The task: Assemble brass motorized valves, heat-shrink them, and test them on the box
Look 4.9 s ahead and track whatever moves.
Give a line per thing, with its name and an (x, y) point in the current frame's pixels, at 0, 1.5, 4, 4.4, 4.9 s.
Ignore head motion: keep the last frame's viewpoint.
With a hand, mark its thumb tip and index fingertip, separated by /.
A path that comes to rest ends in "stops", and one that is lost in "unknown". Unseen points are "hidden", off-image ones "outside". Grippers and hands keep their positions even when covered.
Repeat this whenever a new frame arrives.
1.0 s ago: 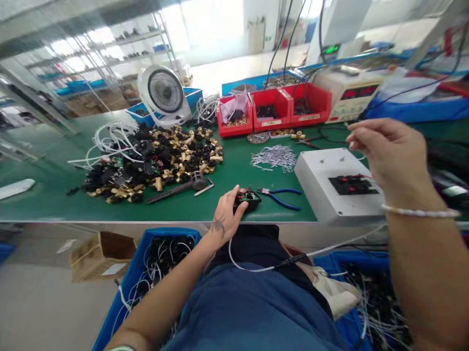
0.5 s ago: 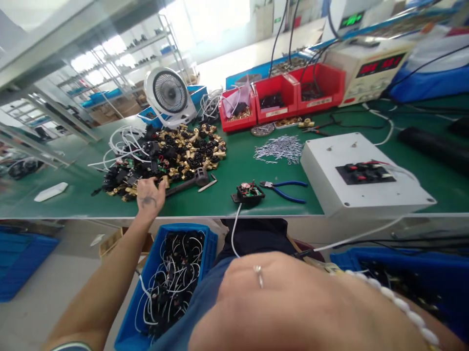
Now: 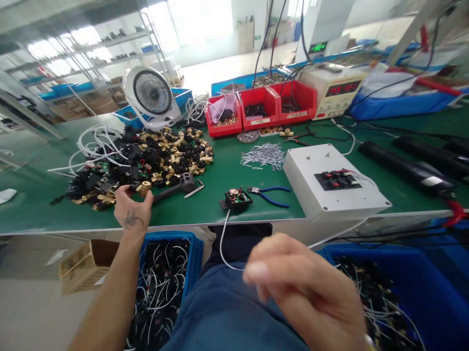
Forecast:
black motor actuator with white cable: (237, 200) (237, 200) (237, 200) (239, 198) (219, 200)
brass valve body with black collar: (141, 189) (250, 247) (276, 224) (267, 231) (243, 237)
left hand: (151, 189)/(137, 187) (247, 258)/(245, 227) (229, 215)/(236, 198) (243, 204)/(236, 190) (203, 184)/(221, 189)
right hand: (269, 282)/(254, 275) (270, 235)/(242, 244) (281, 237)/(272, 217) (283, 237)/(267, 224) (247, 243)/(239, 226)

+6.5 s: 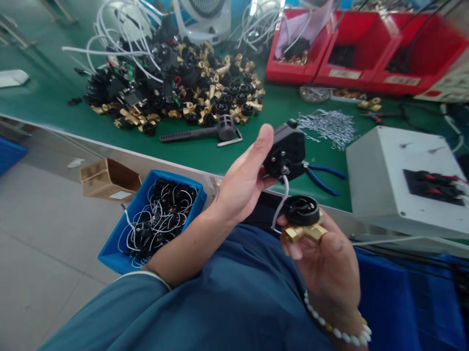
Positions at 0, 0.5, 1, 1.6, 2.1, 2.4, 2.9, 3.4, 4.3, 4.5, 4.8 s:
black motor actuator with white cable: (285, 152) (303, 170) (317, 175) (321, 169) (348, 199) (334, 197) (277, 172) (281, 173) (284, 174) (283, 173) (279, 171)
brass valve body with black collar: (303, 220) (306, 222) (312, 216) (319, 212) (355, 247) (343, 240) (285, 188) (288, 190) stops
left hand: (262, 124)/(296, 133) (302, 161)/(302, 136) (322, 180)/(323, 133) (308, 222)/(314, 155) (337, 250)/(359, 190) (330, 247)/(342, 191) (285, 194)/(272, 163) (286, 196)/(276, 163) (289, 200)/(281, 164) (289, 198)/(278, 163) (287, 200)/(276, 158)
right hand: (326, 227)/(295, 210) (333, 221)/(293, 203) (313, 226)/(314, 199) (357, 213)/(322, 193) (449, 185)/(361, 181) (422, 181)/(341, 177) (323, 136)/(320, 133) (294, 153)/(301, 150) (309, 161)/(301, 159) (306, 149)/(298, 145) (335, 135)/(324, 135)

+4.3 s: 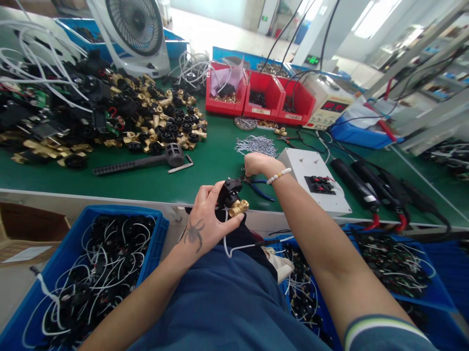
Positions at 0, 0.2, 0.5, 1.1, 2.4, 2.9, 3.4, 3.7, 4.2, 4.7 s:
black motor actuator with white cable: (231, 191) (230, 190) (224, 191) (235, 196) (214, 194) (220, 173) (227, 179) (231, 183) stops
brass valve body with black collar: (237, 207) (236, 205) (233, 208) (246, 228) (237, 191) (227, 187) (234, 194) (238, 198) stops
small metal cotter pin: hidden hidden (253, 164) (238, 209) hidden hidden hidden hidden hidden hidden
dark grey mallet: (151, 161) (151, 161) (151, 161) (151, 161) (151, 161) (158, 163) (225, 150) (314, 158) (347, 143) (282, 173)
left hand: (238, 213)/(227, 182) (238, 212)/(225, 182) (235, 215)/(220, 180) (243, 232)/(229, 184) (235, 204)/(222, 173) (228, 194)/(218, 166) unknown
right hand: (250, 175)/(245, 173) (246, 166)/(240, 163) (255, 160)/(250, 160) (250, 202)/(236, 204) (202, 179)/(195, 172) (106, 160)/(130, 172) (220, 179)/(220, 157) (305, 175)/(292, 186) (331, 169)/(315, 185) (283, 185)/(297, 202)

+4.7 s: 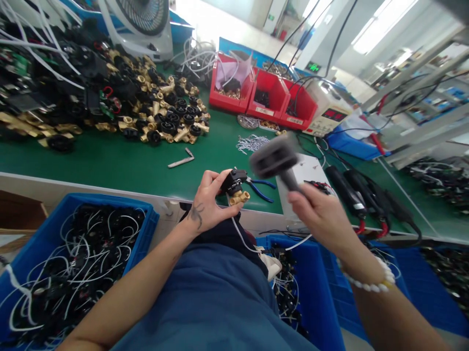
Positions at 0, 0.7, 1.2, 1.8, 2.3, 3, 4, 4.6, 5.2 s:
dark grey mallet: (286, 175) (355, 146) (272, 185) (364, 150) (271, 187) (273, 187) (319, 168) (285, 181) (256, 179)
left hand: (239, 204)/(234, 171) (240, 204)/(235, 171) (240, 204)/(236, 171) (240, 204)/(237, 171) (240, 205)/(237, 172) (240, 205)/(237, 172) (241, 204)/(240, 171) (242, 204)/(240, 172) (242, 207)/(237, 193)
right hand: (291, 189)/(301, 206) (328, 170)/(317, 190) (277, 196)/(299, 209) (339, 171)/(319, 188) (278, 192)/(297, 208) (279, 193)/(294, 210) (292, 183)/(303, 201) (268, 193)/(273, 200) (246, 189)/(247, 191)

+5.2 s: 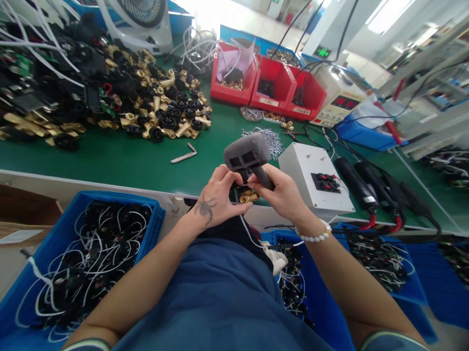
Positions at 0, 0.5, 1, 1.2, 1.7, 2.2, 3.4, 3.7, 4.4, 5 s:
black motor actuator with white cable: (240, 181) (245, 177) (244, 177) (246, 176) (242, 176) (246, 175) (241, 173) (245, 173) (244, 170) (242, 170)
brass valve body with black collar: (248, 196) (248, 193) (249, 194) (249, 193) (247, 193) (250, 191) (245, 191) (249, 188) (247, 186) (245, 185)
dark grey mallet: (259, 173) (302, 178) (287, 183) (327, 177) (279, 186) (332, 170) (275, 183) (308, 175) (295, 175) (307, 170)
left hand: (246, 202)/(240, 188) (247, 200)/(241, 188) (247, 200)/(240, 188) (247, 200)/(240, 188) (247, 199)/(238, 187) (248, 199)/(238, 188) (246, 196)/(235, 185) (246, 196)/(235, 184) (245, 193)/(233, 182) (243, 192)/(231, 180)
right hand: (249, 184)/(250, 186) (298, 181)/(297, 196) (285, 187)/(299, 207) (323, 174)/(305, 198) (277, 188)/(296, 205) (320, 170)/(306, 194) (276, 184)/(290, 200) (296, 173)/(295, 196) (285, 174)/(293, 197) (290, 167)/(295, 192)

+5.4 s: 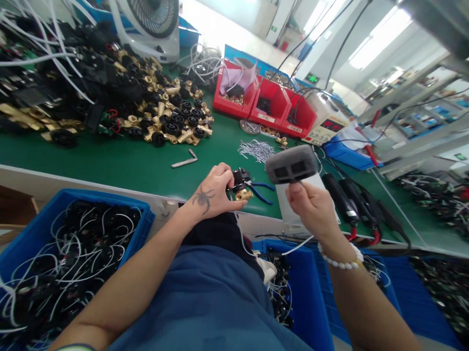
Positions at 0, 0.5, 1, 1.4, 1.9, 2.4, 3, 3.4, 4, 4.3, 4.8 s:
black motor actuator with white cable: (241, 178) (235, 180) (242, 181) (242, 190) (239, 188) (235, 187) (233, 187) (230, 184) (231, 185) (255, 194) (276, 201)
brass valve body with black collar: (243, 194) (240, 197) (244, 196) (244, 203) (243, 207) (239, 204) (238, 203) (236, 201) (234, 213) (255, 224) (274, 234)
dark grey mallet: (298, 183) (263, 191) (289, 180) (260, 190) (257, 190) (285, 191) (273, 201) (275, 184) (195, 157) stops
left hand: (240, 201)/(230, 190) (241, 200)/(229, 189) (242, 203)/(232, 191) (244, 205)/(235, 198) (239, 204)/(232, 199) (239, 208)/(229, 197) (239, 208)/(228, 196) (236, 205)/(223, 195) (237, 220)/(224, 198) (257, 224)/(252, 209) (264, 219)/(272, 214)
right hand: (281, 181)/(286, 203) (258, 192)/(274, 208) (266, 180)/(263, 182) (244, 194)/(245, 188) (239, 193)/(243, 184) (282, 189)/(269, 194) (266, 200)/(276, 217) (266, 177)/(260, 193) (243, 162)/(221, 166) (258, 209)/(251, 173) (281, 213)/(271, 186)

